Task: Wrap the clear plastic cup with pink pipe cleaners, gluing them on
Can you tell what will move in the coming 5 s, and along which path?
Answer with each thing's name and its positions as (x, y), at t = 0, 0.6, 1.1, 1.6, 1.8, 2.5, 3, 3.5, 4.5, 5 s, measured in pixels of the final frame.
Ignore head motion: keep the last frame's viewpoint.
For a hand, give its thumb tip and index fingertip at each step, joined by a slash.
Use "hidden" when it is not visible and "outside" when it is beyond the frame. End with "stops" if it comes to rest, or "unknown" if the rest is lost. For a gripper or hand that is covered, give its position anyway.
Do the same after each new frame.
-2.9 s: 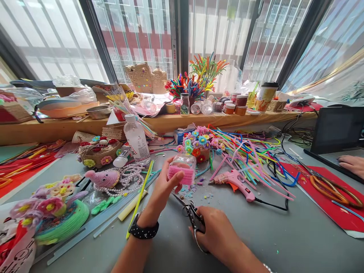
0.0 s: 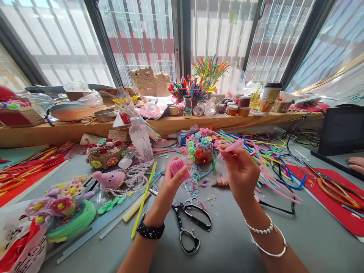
clear plastic cup wrapped in pink pipe cleaners: (180, 169) (184, 168) (185, 171) (196, 179) (196, 179) (195, 178) (194, 178) (193, 179) (195, 188) (197, 188)
pink pipe cleaner: (233, 146) (199, 191) (198, 200) (203, 213) (203, 214) (204, 215) (205, 215) (203, 206) (191, 231) (193, 229)
left hand: (186, 164)/(179, 158) (194, 171)/(180, 157) (198, 174)/(181, 158) (210, 185)/(192, 163) (208, 181)/(190, 163) (209, 184)/(189, 162) (205, 179)/(186, 161) (206, 182)/(184, 156) (205, 198)/(196, 166) (208, 201)/(197, 167)
right hand: (222, 155)/(219, 154) (192, 185)/(198, 160) (194, 187)/(194, 164) (203, 172)/(204, 176) (204, 171)/(205, 176) (203, 172)/(203, 175) (205, 174)/(200, 168) (202, 178)/(198, 172) (200, 186)/(207, 197) (199, 180)/(209, 194)

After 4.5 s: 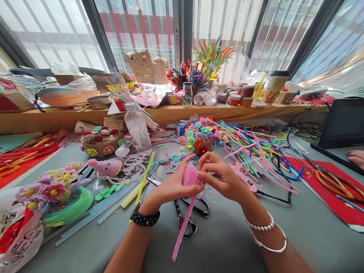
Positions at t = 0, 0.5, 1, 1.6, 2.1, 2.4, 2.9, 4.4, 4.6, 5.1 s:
clear plastic cup wrapped in pink pipe cleaners: (192, 177) (194, 177) (196, 176) (197, 177) (198, 177) (198, 177) (198, 177) (193, 152) (195, 156) (200, 153)
pink pipe cleaner: (187, 218) (189, 215) (189, 211) (192, 207) (189, 208) (189, 207) (190, 206) (185, 169) (188, 172) (191, 167)
left hand: (203, 187)/(194, 156) (205, 190)/(195, 157) (204, 192)/(195, 157) (203, 198)/(197, 157) (204, 198)/(200, 159) (205, 196)/(202, 161) (204, 196)/(201, 160) (190, 168)/(181, 146) (196, 172)/(182, 148) (204, 180)/(188, 144)
right hand: (198, 175)/(204, 186) (197, 169)/(206, 183) (201, 165)/(208, 180) (203, 164)/(210, 178) (203, 163)/(210, 179) (203, 163)/(210, 179) (204, 162)/(210, 178) (203, 162)/(198, 147) (199, 169)/(200, 147) (201, 166)/(210, 144)

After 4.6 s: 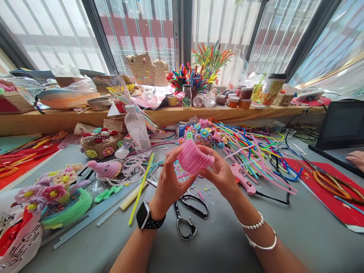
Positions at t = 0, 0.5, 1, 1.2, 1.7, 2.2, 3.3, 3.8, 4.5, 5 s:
clear plastic cup wrapped in pink pipe cleaners: (194, 158) (199, 155) (194, 157) (193, 157) (189, 155) (196, 162) (178, 150) (184, 152) (195, 160) (196, 161)
pink hot glue gun: (242, 177) (242, 177) (242, 177) (242, 177) (242, 177) (242, 177) (232, 173) (236, 152) (229, 149) (229, 149)
pink pipe cleaner: (188, 173) (190, 168) (197, 163) (199, 161) (205, 156) (217, 150) (175, 123) (190, 129) (205, 139) (206, 141)
left hand: (195, 173)/(182, 149) (204, 181)/(187, 146) (199, 174)/(184, 145) (198, 172)/(184, 145) (183, 156)/(182, 152) (191, 160)/(192, 153) (168, 148)/(177, 145) (180, 154)/(182, 144) (191, 159)/(189, 156) (192, 160)/(188, 157)
right hand: (198, 170)/(199, 148) (200, 167)/(209, 146) (198, 167)/(201, 148) (198, 167)/(199, 148) (202, 165)/(207, 156) (212, 154)/(209, 156) (233, 181)/(240, 182) (236, 161)/(241, 163) (227, 158)/(236, 153) (229, 158)/(236, 155)

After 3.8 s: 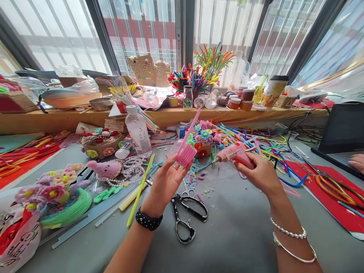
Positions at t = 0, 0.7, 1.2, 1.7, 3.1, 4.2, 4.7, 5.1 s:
clear plastic cup wrapped in pink pipe cleaners: (184, 154) (195, 161) (196, 163) (195, 162) (195, 161) stops
pink hot glue gun: (236, 155) (229, 151) (229, 151) (230, 151) (233, 150) (236, 149) stops
pink pipe cleaner: (190, 130) (206, 140) stops
left hand: (180, 156)/(182, 145) (191, 161)/(189, 158) (192, 161)/(188, 158) (192, 161)/(188, 158) (192, 161)/(189, 158) (191, 161)/(188, 157) stops
right hand: (236, 163)/(241, 166) (227, 160)/(236, 155) (229, 160)/(236, 157) (232, 160)/(236, 161) (234, 158)/(237, 156) (238, 158)/(240, 157) (240, 157)/(241, 154) (240, 157)/(243, 152)

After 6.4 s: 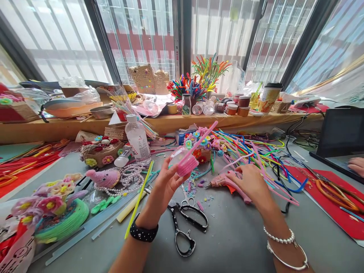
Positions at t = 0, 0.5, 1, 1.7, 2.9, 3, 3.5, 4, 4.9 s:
clear plastic cup wrapped in pink pipe cleaners: (185, 162) (204, 178) (202, 177) (201, 177) (198, 179) (199, 178) (198, 179) stops
pink hot glue gun: (229, 182) (244, 194) stops
pink pipe cleaner: (200, 141) (229, 169) (232, 171) (228, 169) (224, 170) (224, 170) (222, 171) (222, 172) (223, 176)
left hand: (179, 164)/(177, 153) (201, 180)/(198, 168) (199, 177)/(196, 166) (198, 178)/(196, 166) (197, 181)/(195, 168) (198, 180)/(196, 168) (197, 181)/(196, 168) (199, 180)/(199, 169) (203, 181)/(198, 169)
right hand: (226, 174)/(232, 175) (226, 170)/(224, 166) (224, 172)/(223, 174) (222, 172)/(221, 175) (214, 173)/(215, 174) (214, 174)/(214, 175) (212, 173)/(213, 175) (208, 180)/(204, 162) (206, 182)/(202, 166)

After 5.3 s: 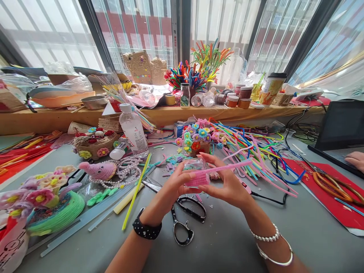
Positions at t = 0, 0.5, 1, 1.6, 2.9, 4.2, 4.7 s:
clear plastic cup wrapped in pink pipe cleaners: (196, 173) (199, 167) (197, 169) (187, 162) (193, 161) (200, 169) (196, 167)
pink pipe cleaner: (222, 168) (227, 166) (225, 171) (199, 187) (160, 175) (163, 163) (205, 150)
left hand: (197, 172)/(200, 159) (190, 164)/(190, 171) (192, 165)/(193, 171) (179, 158)/(190, 156) (199, 171)/(190, 150) (199, 185)/(185, 148) (194, 177)/(181, 150)
right hand: (200, 185)/(200, 156) (200, 180)/(207, 154) (198, 181)/(204, 156) (197, 181)/(203, 160) (204, 175)/(201, 174) (200, 194)/(204, 157) (195, 186)/(197, 161)

